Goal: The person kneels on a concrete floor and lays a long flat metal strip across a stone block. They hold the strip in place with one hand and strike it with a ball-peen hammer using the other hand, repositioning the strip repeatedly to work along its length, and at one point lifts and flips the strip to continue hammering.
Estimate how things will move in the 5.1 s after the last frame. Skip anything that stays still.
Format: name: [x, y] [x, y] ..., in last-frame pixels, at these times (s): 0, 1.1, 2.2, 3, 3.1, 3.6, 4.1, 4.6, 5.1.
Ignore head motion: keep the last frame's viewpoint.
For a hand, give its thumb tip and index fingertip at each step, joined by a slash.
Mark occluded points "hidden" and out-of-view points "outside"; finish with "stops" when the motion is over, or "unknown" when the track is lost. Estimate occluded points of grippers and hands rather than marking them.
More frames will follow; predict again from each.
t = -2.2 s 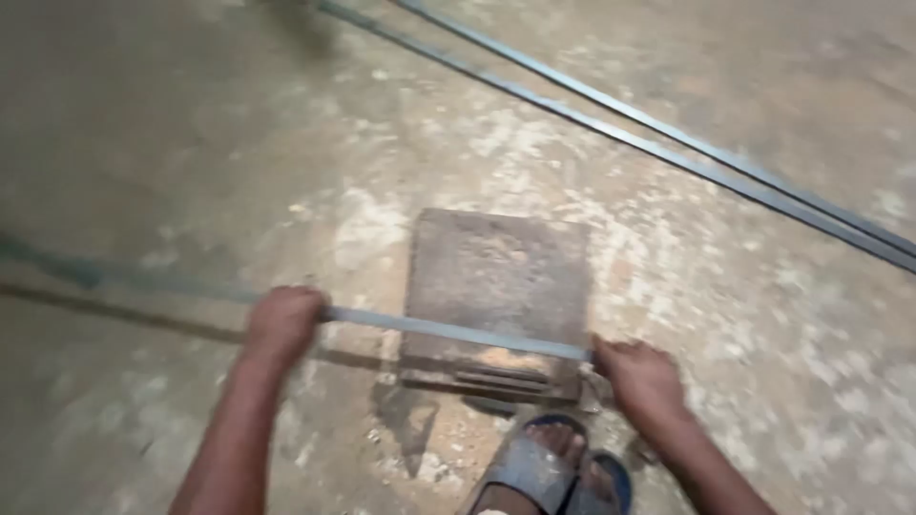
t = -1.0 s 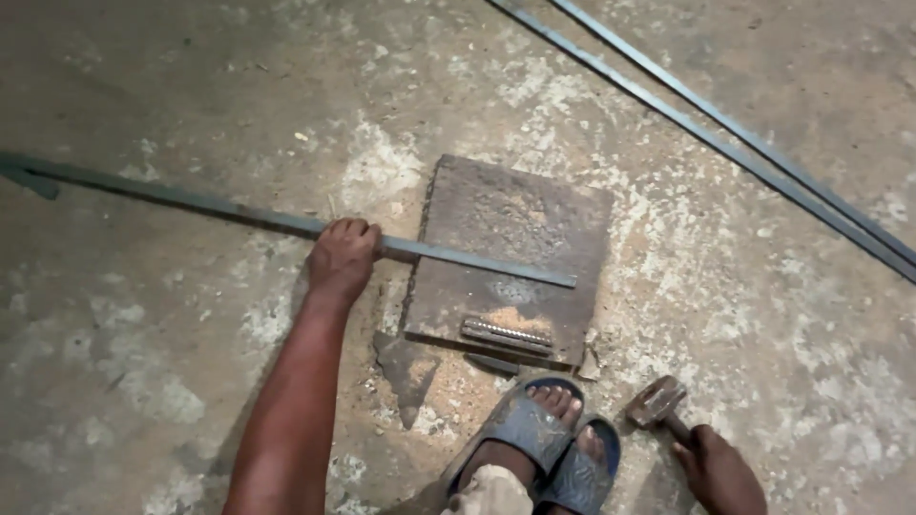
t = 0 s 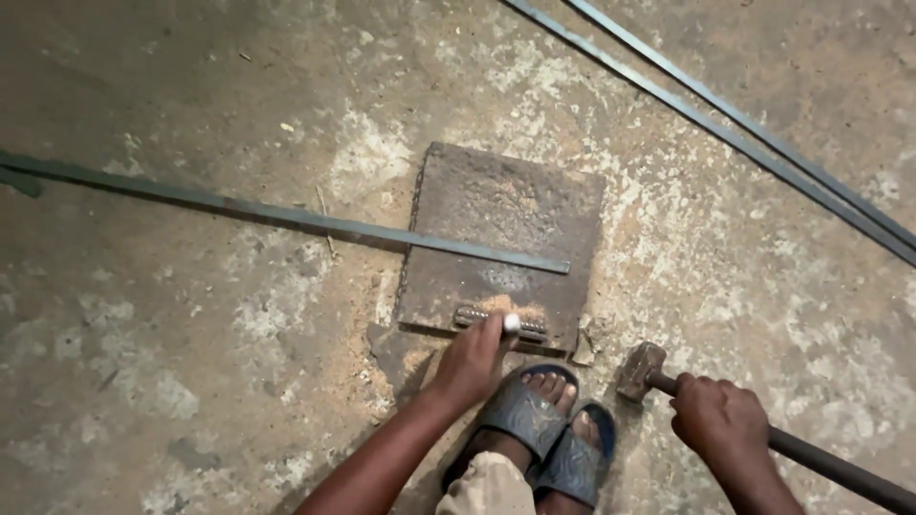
hammer: [670, 385] [667, 394] [661, 343] [660, 359] [660, 359] [647, 337] [558, 284] [655, 350] [651, 350]
short steel chisel: [508, 329] [542, 253] [518, 260] [465, 247] [465, 247] [488, 261] [486, 262] [415, 247] [420, 247]
left hand: [505, 337]/[504, 320] [547, 260]/[540, 254] [526, 271]/[528, 254] [487, 251]/[473, 250] [487, 251]/[475, 246] [487, 266]/[488, 244] [483, 259]/[489, 247] [446, 249]/[437, 247] [457, 249]/[451, 244]
right hand: [680, 403]/[687, 401] [663, 406]/[690, 420] [665, 376]/[680, 396] [662, 388]/[685, 407] [661, 388]/[685, 408] [662, 374]/[662, 400] [562, 320]/[584, 322] [664, 381]/[686, 402] [655, 381]/[679, 406]

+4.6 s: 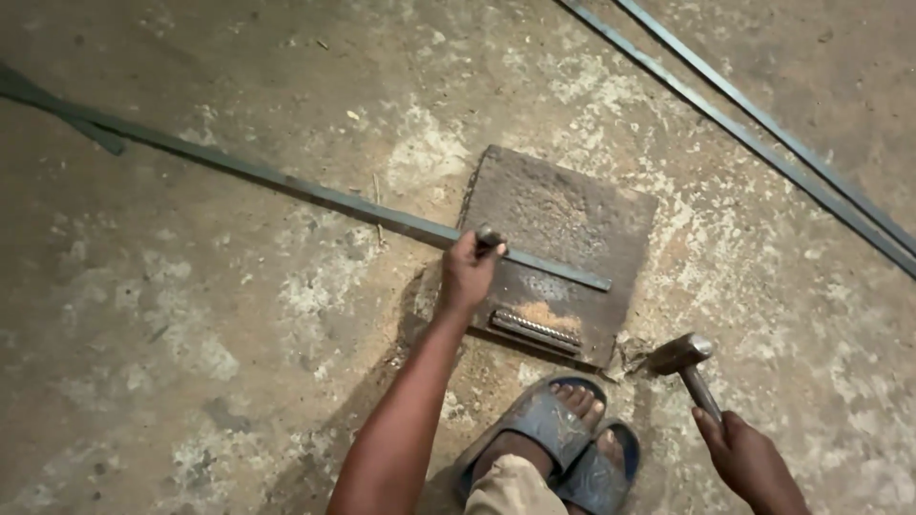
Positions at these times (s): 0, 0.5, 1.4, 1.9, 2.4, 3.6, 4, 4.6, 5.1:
long flat metal strip: [318, 192] [318, 192] [318, 192] [318, 192] [318, 192] [318, 192] [318, 192] [358, 209] [344, 192]
hammer: [693, 382] [688, 381] [684, 339] [816, 290] [608, 293] [731, 367] [748, 369] [741, 367] [720, 376]
short steel chisel: [487, 240] [497, 241] [524, 249] [523, 254] [530, 265] [507, 223] [498, 219] [408, 212] [415, 214]
left hand: [501, 246]/[492, 243] [513, 248]/[507, 243] [524, 254]/[523, 242] [517, 266]/[519, 256] [520, 268]/[523, 258] [521, 227]/[509, 226] [514, 224]/[501, 217] [427, 212]/[417, 207] [433, 213]/[413, 217]
right hand: [699, 415]/[717, 439] [689, 413]/[708, 442] [696, 383]/[696, 406] [753, 366]/[761, 312] [610, 328]/[623, 334] [735, 399]/[758, 425] [752, 399]/[774, 429] [743, 397]/[767, 428] [721, 404]/[744, 435]

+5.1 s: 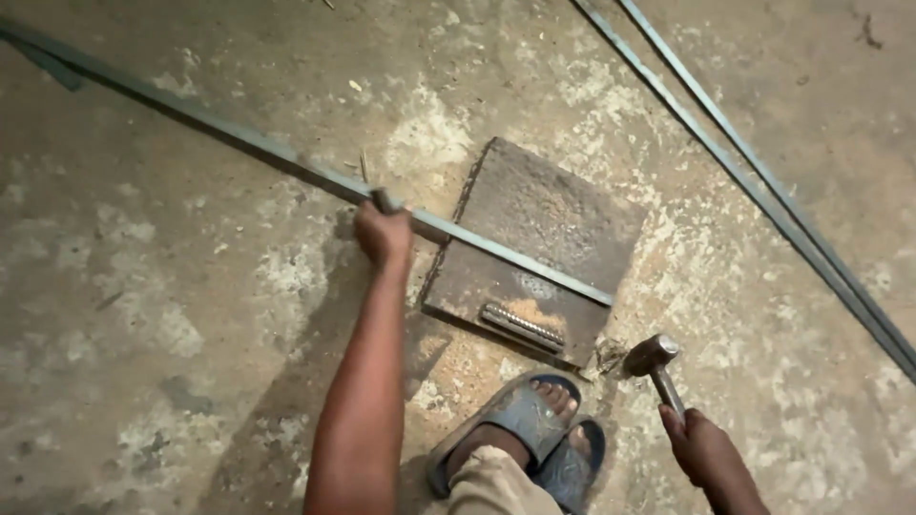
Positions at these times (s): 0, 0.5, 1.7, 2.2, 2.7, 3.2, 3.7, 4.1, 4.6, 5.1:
long flat metal strip: [318, 172] [322, 203] stops
hammer: [663, 383] [656, 381] [659, 385] [660, 387] [657, 355] [592, 330] [640, 390] [639, 394] [635, 395] [641, 357]
short steel chisel: [385, 203] [440, 224] [512, 254] [510, 253] [534, 280] [530, 284] [491, 243] [487, 248] [485, 250] [504, 268]
left hand: [405, 205]/[383, 207] [460, 231]/[441, 230] [528, 261]/[518, 255] [527, 261]/[517, 254] [520, 284]/[534, 262] [523, 285]/[532, 269] [503, 249]/[495, 242] [505, 256]/[498, 254] [500, 253]/[495, 248] [509, 269]/[508, 256]
right hand: [663, 410]/[679, 438] [658, 409]/[677, 438] [660, 414]/[681, 443] [661, 414]/[681, 442] [669, 400]/[657, 419] [598, 369]/[611, 368] [646, 426]/[665, 440] [643, 426]/[660, 439] [640, 430]/[657, 441] [659, 405]/[648, 420]

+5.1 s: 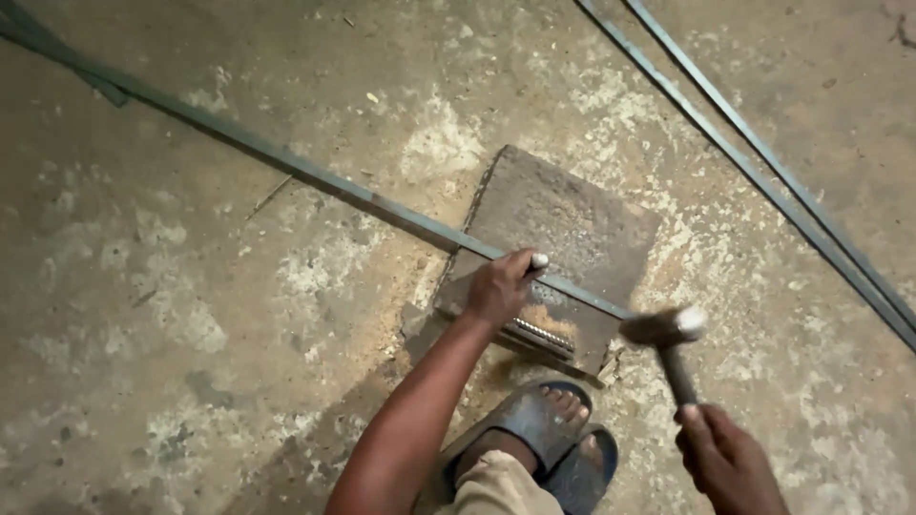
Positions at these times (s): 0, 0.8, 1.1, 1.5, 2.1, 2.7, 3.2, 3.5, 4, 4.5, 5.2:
long flat metal strip: [343, 185] [363, 189] [375, 216] [423, 219] [403, 212] stops
hammer: [673, 363] [672, 400] [686, 418] [700, 422] [691, 417] [692, 423] [705, 393] [649, 352] [656, 397] [659, 408] [839, 439]
short steel chisel: [534, 266] [540, 267] [608, 304] [538, 239] [544, 265] [546, 267] [564, 292] [569, 295] [504, 247] [521, 256] [546, 277]
left hand: [540, 267]/[539, 254] [542, 270]/[540, 255] [602, 306]/[602, 302] [554, 243]/[541, 242] [559, 272]/[551, 266] [560, 274]/[554, 267] [550, 298]/[566, 277] [554, 299]/[572, 280] [522, 252]/[514, 241] [535, 264]/[529, 256] [529, 289]/[547, 261]
right hand: [690, 414]/[677, 428] [686, 437]/[701, 445] [694, 454]/[711, 473] [704, 456]/[723, 478] [695, 450]/[714, 472] [696, 453]/[713, 481] [711, 444]/[698, 462] [629, 374]/[644, 377] [666, 433]/[686, 446] [666, 443]/[684, 458] [677, 398]/[663, 386]

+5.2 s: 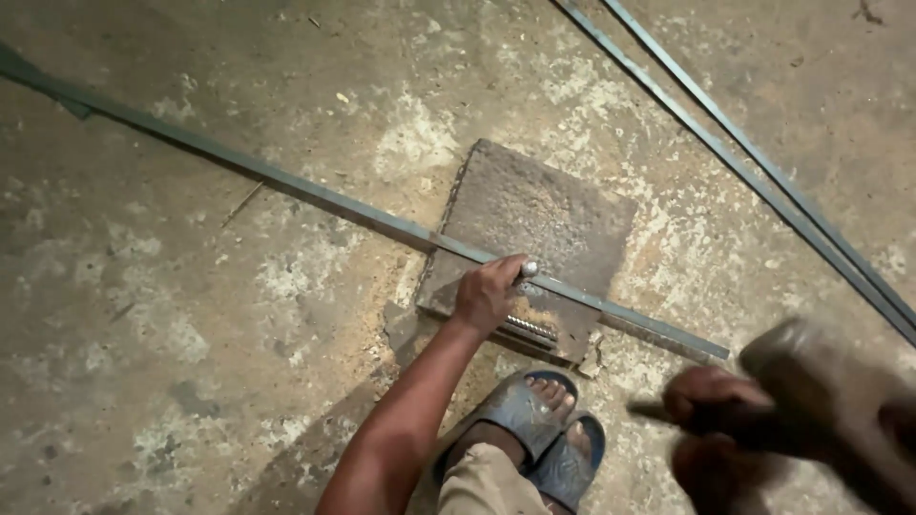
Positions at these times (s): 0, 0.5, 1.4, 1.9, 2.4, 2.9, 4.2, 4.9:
long flat metal strip: [372, 213] [372, 213] [405, 250] [407, 237] stops
hammer: [809, 408] [630, 367] [668, 395] [665, 404] [661, 378] [582, 332] [647, 372] [591, 339]
short steel chisel: [525, 272] [529, 266] [504, 252] [510, 258] [530, 286] [530, 291] [511, 269] [520, 269]
left hand: [510, 285]/[524, 256] [520, 276]/[527, 254] [519, 257]/[507, 251] [526, 265]/[517, 260] [522, 293]/[533, 278] [524, 290]/[537, 278] [504, 276]/[510, 254] [512, 279]/[518, 259]
right hand: [654, 381]/[641, 370] [644, 408]/[660, 406] [674, 428]/[698, 449] [668, 437]/[690, 457] [668, 426]/[665, 452] [585, 366]/[605, 374] [662, 418]/[664, 442] [604, 381]/[619, 377]

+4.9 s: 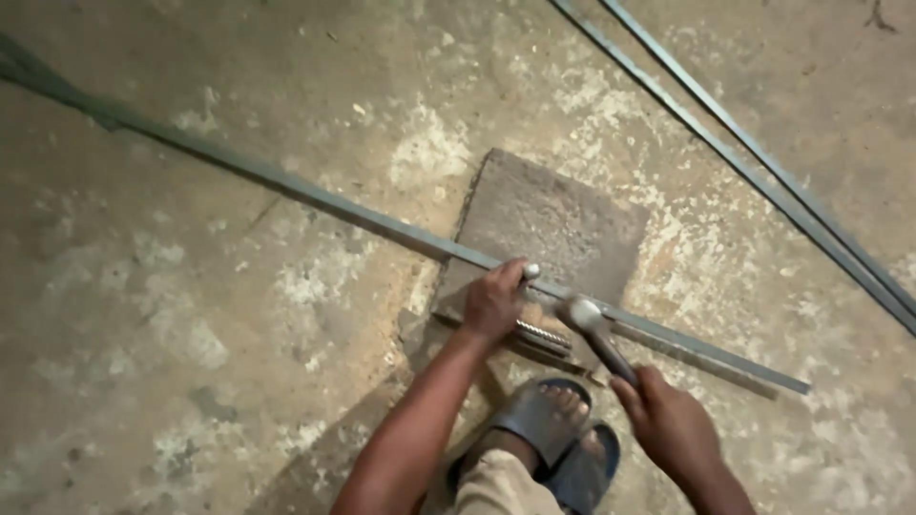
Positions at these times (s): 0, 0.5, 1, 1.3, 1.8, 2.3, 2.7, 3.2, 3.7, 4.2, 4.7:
long flat metal strip: [412, 233] [437, 258] [424, 263] [418, 256] [424, 248] stops
hammer: [601, 343] [656, 379] [697, 405] [693, 407] [683, 409] [682, 408] [689, 366] [592, 338] [685, 386] [678, 389] [659, 377]
short steel chisel: [528, 275] [597, 282] [519, 262] [520, 263] [520, 261] [519, 260] [543, 284] [532, 287] [502, 246] [506, 249] [523, 269]
left hand: [520, 285]/[526, 265] [597, 298]/[593, 282] [534, 266]/[522, 261] [536, 267]/[525, 260] [535, 266]/[526, 261] [534, 264]/[528, 262] [531, 290]/[542, 272] [530, 286]/[533, 276] [518, 252]/[502, 250] [519, 253]/[510, 254] [517, 274]/[522, 260]

